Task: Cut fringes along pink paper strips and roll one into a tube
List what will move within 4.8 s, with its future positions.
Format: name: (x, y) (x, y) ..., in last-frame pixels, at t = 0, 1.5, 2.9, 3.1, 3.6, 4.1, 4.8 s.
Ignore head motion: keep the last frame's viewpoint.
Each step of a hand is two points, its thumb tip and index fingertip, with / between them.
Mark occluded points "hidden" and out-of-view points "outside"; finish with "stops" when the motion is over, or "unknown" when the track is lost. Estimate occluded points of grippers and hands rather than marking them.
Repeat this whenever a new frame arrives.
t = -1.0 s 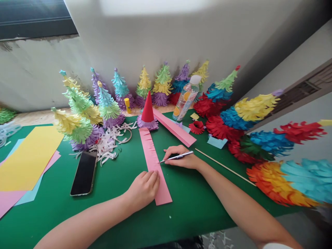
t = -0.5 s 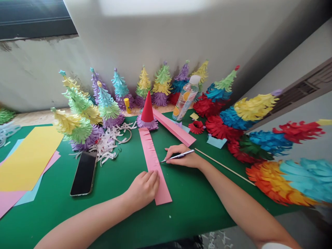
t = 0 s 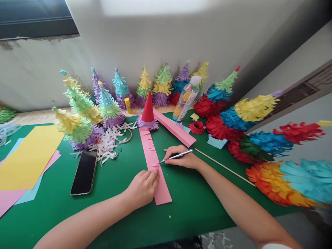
fringed pink paper strip: (154, 165) (154, 165) (153, 166) (158, 162) (154, 158) (151, 161) (151, 160)
silver craft knife: (177, 156) (175, 157) (182, 151) (177, 159) (176, 160) (170, 162) (175, 160)
left hand: (154, 182)/(159, 174) (155, 182)/(160, 174) (159, 187)/(162, 188) (147, 162)/(149, 167) (126, 148)/(140, 150) (153, 163)/(150, 159) (150, 169)/(149, 166)
right hand: (165, 163)/(164, 161) (163, 164)/(161, 162) (171, 147)/(165, 153) (165, 171)/(169, 160) (159, 164)/(166, 158) (155, 165)/(161, 160) (159, 162)/(165, 156)

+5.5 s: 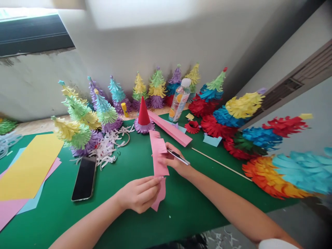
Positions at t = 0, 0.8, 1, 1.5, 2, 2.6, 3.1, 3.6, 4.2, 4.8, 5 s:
fringed pink paper strip: (160, 166) (148, 151) (148, 153) (146, 154) stops
silver craft knife: (177, 156) (182, 145) (180, 145) (175, 146) (166, 153) (162, 152) (161, 152) (162, 154) (170, 148) (163, 153) (167, 150)
left hand: (153, 196)/(162, 191) (149, 173)/(153, 161) (148, 176)/(153, 164) (148, 172)/(149, 166) (145, 183)/(149, 167) (144, 182)/(149, 169) (143, 181)/(149, 169) (144, 180)/(150, 166) (145, 181)/(151, 166) stops
right hand: (157, 158)/(166, 153) (178, 135)/(165, 140) (173, 138)/(163, 142) (163, 145)/(161, 144) (156, 157)/(155, 156) (151, 158)/(151, 156) (152, 159)/(151, 157) (154, 160)/(153, 160) (161, 154)/(160, 152) (155, 158)/(153, 156) (156, 156)/(155, 154)

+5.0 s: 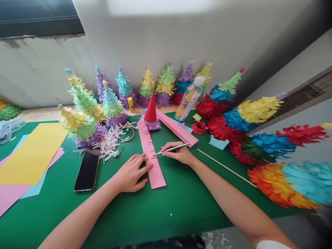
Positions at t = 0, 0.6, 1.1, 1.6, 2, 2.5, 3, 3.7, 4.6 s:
silver craft knife: (172, 149) (167, 153) (171, 153) (174, 150) (171, 151) (169, 154) (169, 152) (168, 154) (177, 151)
right hand: (161, 154)/(160, 152) (158, 159)/(156, 157) (162, 160)/(159, 158) (164, 156)/(163, 153) (162, 158)/(160, 155) (159, 159)/(158, 157) (159, 157)/(158, 155) (159, 159)/(156, 157) (169, 158)/(166, 156)

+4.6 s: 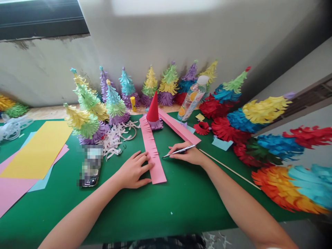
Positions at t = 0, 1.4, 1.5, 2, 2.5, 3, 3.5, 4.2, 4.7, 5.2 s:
silver craft knife: (179, 151) (171, 154) (170, 154) (172, 156) (176, 152) (173, 154) (176, 152) (171, 155) (175, 155) (177, 153)
right hand: (171, 157)/(168, 155) (161, 160)/(158, 158) (161, 160)/(158, 158) (164, 161)/(161, 160) (167, 159)/(164, 157) (164, 160)/(161, 158) (165, 157)/(163, 155) (161, 160)/(159, 158) (166, 161)/(164, 160) (168, 158)/(165, 156)

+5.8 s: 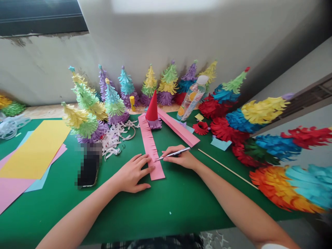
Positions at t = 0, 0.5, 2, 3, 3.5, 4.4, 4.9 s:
silver craft knife: (173, 154) (171, 158) (176, 154) (176, 154) (173, 156) (178, 149) (178, 150)
left hand: (150, 187)/(156, 167) (149, 189)/(155, 170) (149, 190)/(156, 171) (151, 191)/(158, 169) (151, 188)/(157, 169) (154, 180)/(157, 168) (148, 169)/(152, 169)
right hand: (164, 160)/(162, 157) (161, 164)/(158, 162) (165, 160)/(163, 158) (166, 161)/(163, 159) (165, 162)/(161, 159) (166, 152)/(164, 151) (167, 148)/(162, 151)

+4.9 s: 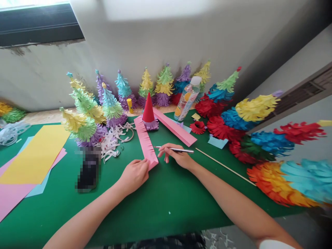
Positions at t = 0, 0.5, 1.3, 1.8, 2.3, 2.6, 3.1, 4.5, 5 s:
silver craft knife: (175, 149) (166, 157) (163, 157) (172, 153) (171, 156) (169, 156) stops
left hand: (146, 170)/(151, 170) (149, 166)/(143, 167) (145, 160)/(138, 166) (152, 183)/(152, 169) (148, 190)/(153, 168) (148, 191)/(153, 170) (148, 190)/(153, 170) (148, 192)/(154, 171) (148, 192)/(153, 173)
right hand: (164, 149)/(160, 152) (152, 160)/(157, 155) (150, 160)/(155, 156) (161, 150)/(161, 151) (161, 161)/(160, 160) (159, 162)/(159, 160) stops

